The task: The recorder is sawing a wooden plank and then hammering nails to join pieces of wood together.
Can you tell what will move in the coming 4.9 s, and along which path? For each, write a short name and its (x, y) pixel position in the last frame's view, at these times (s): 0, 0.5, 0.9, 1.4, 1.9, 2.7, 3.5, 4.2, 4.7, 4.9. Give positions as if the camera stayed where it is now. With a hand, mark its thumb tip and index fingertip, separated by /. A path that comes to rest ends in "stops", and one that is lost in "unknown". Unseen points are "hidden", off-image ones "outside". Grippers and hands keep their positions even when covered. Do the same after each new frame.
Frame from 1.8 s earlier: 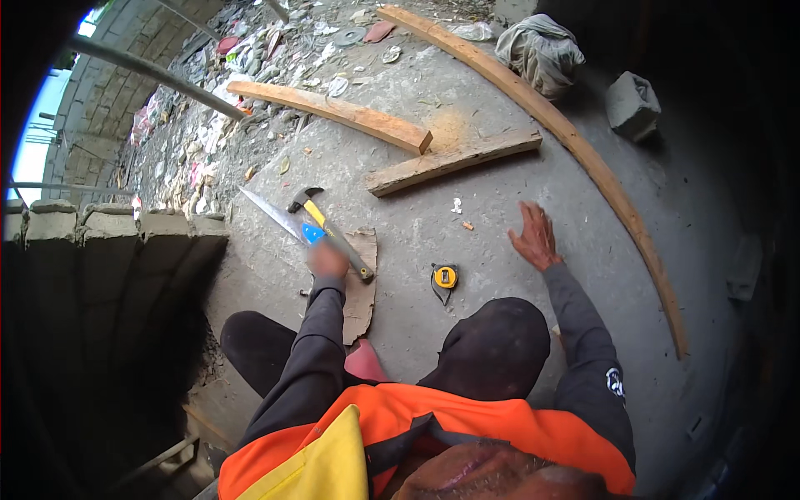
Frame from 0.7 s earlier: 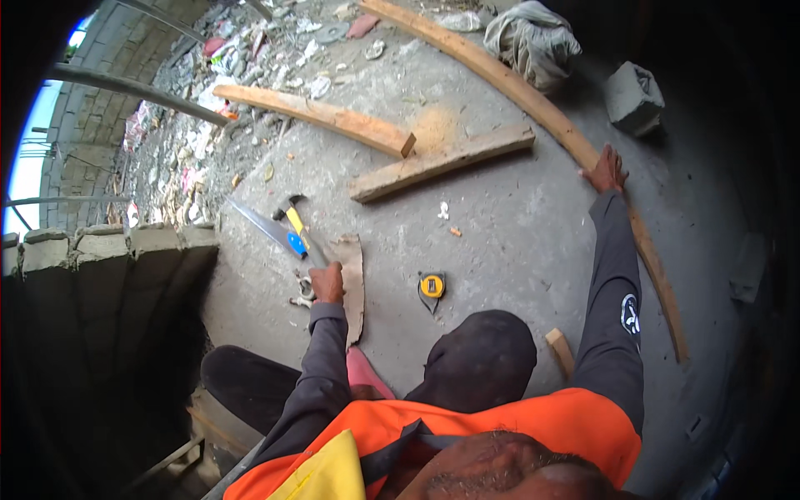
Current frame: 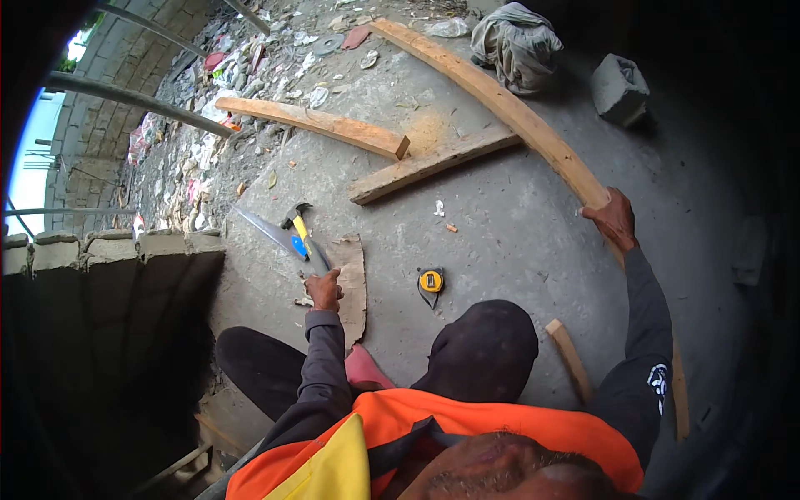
claw hammer with yellow and grey handle: (306, 237) (291, 238) (293, 219) (352, 239) (254, 125) (211, 97) (355, 142) (281, 284) (282, 293) (282, 293)
long wooden plank with dark knot: (596, 200) (578, 253) (570, 253) (541, 226) (528, 228) (530, 226) (536, 231) (562, 257) (520, 179) (481, 173)
left hand: (337, 268)/(331, 274) (329, 268)/(327, 271) (343, 256)/(335, 250) (373, 270)/(368, 278) (291, 141)/(301, 146) (295, 80)/(290, 90) (379, 161)/(367, 164) (291, 283)/(286, 290) (314, 260)/(295, 253) (325, 266)/(309, 256)
right hand: (588, 209)/(601, 196) (614, 344)/(631, 325) (587, 285)/(607, 251) (529, 219)/(540, 190) (531, 235)/(544, 204) (531, 235)/(543, 202) (529, 229)/(541, 193) (566, 272)/(577, 238) (502, 170)/(496, 141) (468, 177)/(475, 139)

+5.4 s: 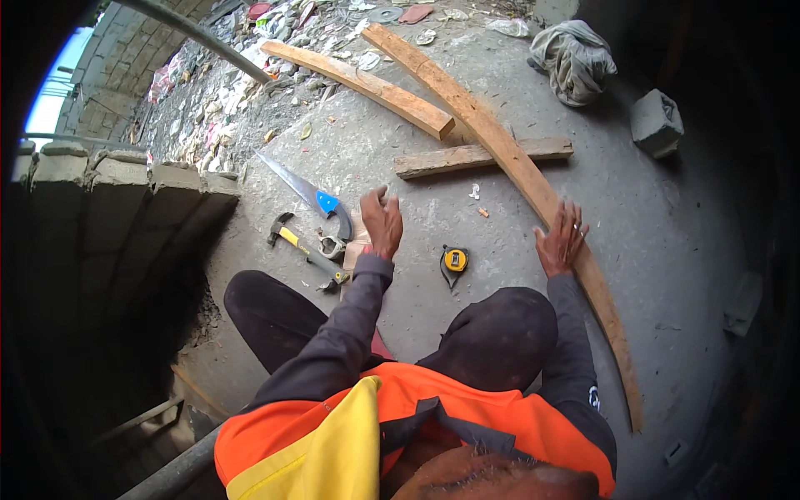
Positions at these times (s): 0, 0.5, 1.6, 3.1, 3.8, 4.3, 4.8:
claw hammer with yellow and grey handle: (304, 247) (304, 247) (304, 247) (301, 244) (288, 223) (332, 211) (375, 190)
long wooden plank with dark knot: (546, 206) (557, 214) (550, 210) (584, 240) (590, 258) (583, 248) (589, 255)
medium-length wooden plank: (356, 80) (364, 81) (424, 139) (455, 154) stops
short wooden plank with end block: (560, 335) (560, 335) (560, 335) (560, 335) (560, 335) (560, 335) (574, 378)
left hand: (395, 200)/(385, 190) (445, 114)/(445, 124) (528, 256)/(525, 258) (340, 262)/(316, 262) (298, 222)/(291, 219) (313, 244)/(314, 225) (333, 197)/(335, 182)
right hand: (539, 230)/(563, 199) (568, 253)/(581, 219) (552, 222)/(553, 201) (630, 331)/(629, 313) (596, 287)/(616, 257) (600, 294)/(609, 267) (559, 369)/(591, 355)

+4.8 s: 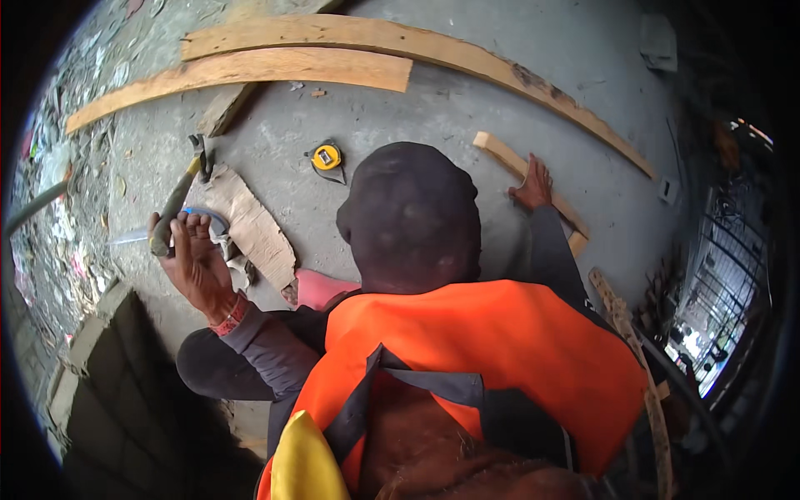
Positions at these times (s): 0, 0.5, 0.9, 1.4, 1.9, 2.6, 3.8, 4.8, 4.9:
claw hammer with yellow and grey handle: (181, 191) (177, 188) (176, 186) (156, 216) (141, 215) (137, 202) (162, 34) (147, 48) (148, 23)
short wooden plank with end block: (535, 182) (540, 155) (642, 151) (321, 37) (299, 11) (300, 16) (333, 10) (350, 20) (357, 21)
left hand: (167, 229)/(159, 211) (160, 191)/(153, 192) (156, 192)/(151, 194) (148, 184)/(147, 186) (150, 187)/(145, 189) (134, 179)/(130, 187) (92, 41)/(88, 50) (92, 64)/(83, 66) unknown
right hand: (514, 180)/(536, 151) (534, 165)/(547, 144) (655, 124)/(669, 121) (381, 29)/outside (302, 20)/(294, 4) (284, 31)/outside (254, 47)/(265, 5) (265, 49)/(271, 10) (269, 47)/(278, 7)

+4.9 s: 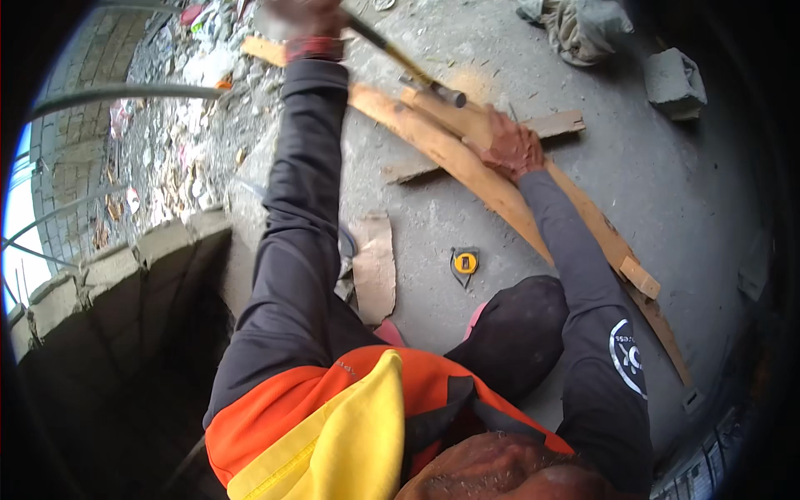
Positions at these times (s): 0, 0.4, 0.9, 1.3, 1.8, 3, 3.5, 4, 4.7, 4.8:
claw hammer with yellow and grey handle: (390, 50) (395, 67) (364, 109) (422, 304) (401, 374) (392, 362) (394, 379) (394, 303) (393, 297) (392, 295)
short wooden plank with end block: (550, 175) (542, 170) (552, 178) (554, 187) (554, 187) (554, 187) (554, 187) (551, 160) (576, 133) (593, 120)
left hand: outside outside (220, 55)/(242, 72) (368, 323)/(367, 299) (327, 407)/(337, 378) (344, 373)/(336, 366) (356, 358)/(351, 358) (406, 272)/(395, 284) (390, 254)/(386, 267) (393, 253)/(390, 266)
right hand: (473, 144)/(495, 106) (469, 138)/(496, 91) (474, 125)/(477, 98) (466, 161)/(463, 144) (455, 250)/(447, 251) (463, 282)/(445, 274) (527, 228)/(530, 217) (568, 211)/(598, 194) (597, 194)/(619, 176) (615, 186)/(635, 170)

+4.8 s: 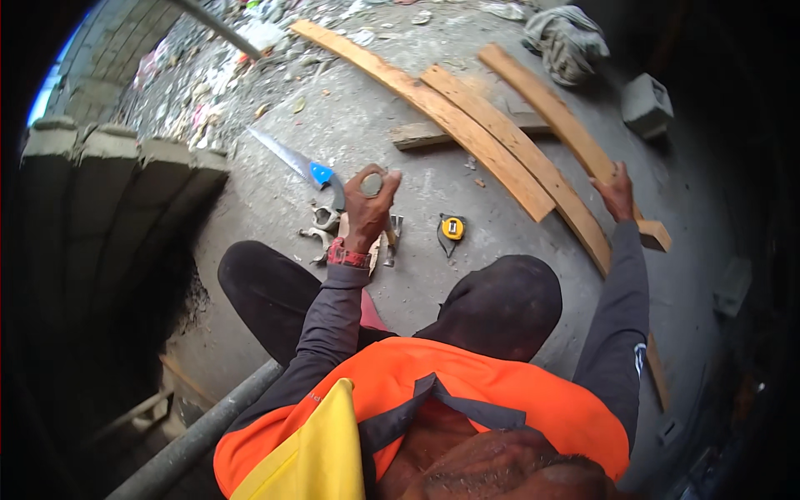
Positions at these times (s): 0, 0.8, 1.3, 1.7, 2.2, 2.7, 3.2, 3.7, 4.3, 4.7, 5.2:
claw hammer with yellow and grey handle: (385, 219) (369, 220) (360, 224) (353, 233) (284, 146) (336, 127) (322, 81) (326, 75) (342, 120) (362, 120) (363, 204)
medium-length wooden plank: (438, 109) (428, 101) (478, 175) (480, 198) (483, 196) (490, 198) (485, 193) (488, 197) (491, 202) (495, 202) (502, 208)
short wooden plank with end block: (575, 135) (596, 138) stops
left hand: (396, 173)/(390, 187) (363, 187)/(344, 180) (348, 212)/(332, 206) (332, 242)/(322, 230) (241, 191)/(222, 163) (361, 136)/(357, 143) (342, 89)/(341, 108) (321, 84)/(317, 96) (347, 132)/(341, 149) (364, 141)/(353, 145) (381, 215)/(375, 226)
right hand: (593, 178)/(610, 165) (501, 176)/(509, 157) (594, 358)/(608, 339) (562, 324)/(590, 303) (490, 224)/(505, 202) (507, 202)/(521, 206) (515, 201)/(522, 213) unknown

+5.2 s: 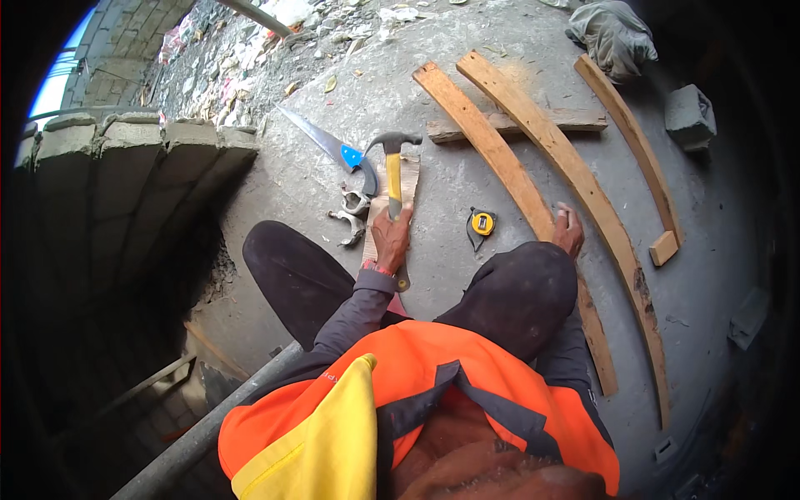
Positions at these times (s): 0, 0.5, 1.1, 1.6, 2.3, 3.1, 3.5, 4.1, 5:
claw hammer with yellow and grey handle: (394, 194) (403, 181) (413, 129) (408, 80) (404, 60) (410, 60) (434, 76) (430, 86) (538, 153)
medium-length wooden plank: (534, 210) (543, 210) (547, 209) (543, 205) (542, 209) (537, 207) (544, 206) (549, 209) (567, 234)
left hand: (411, 206)/(404, 216) (421, 205)/(413, 202) (407, 132)/(426, 128) (411, 35)/(406, 52) (370, 6)/(369, 20) (392, 5)/(402, 24) (405, 37)/(408, 48) (396, 32)/(410, 48) (564, 156)/(564, 149)
right hand: (560, 209)/(566, 203) (542, 228)/(554, 196) (553, 205)/(547, 204) (547, 209)/(562, 203) (545, 212)/(561, 208) (543, 217)/(558, 211) (550, 217)/(565, 213) (552, 213)/(566, 209) (565, 223)/(575, 220)

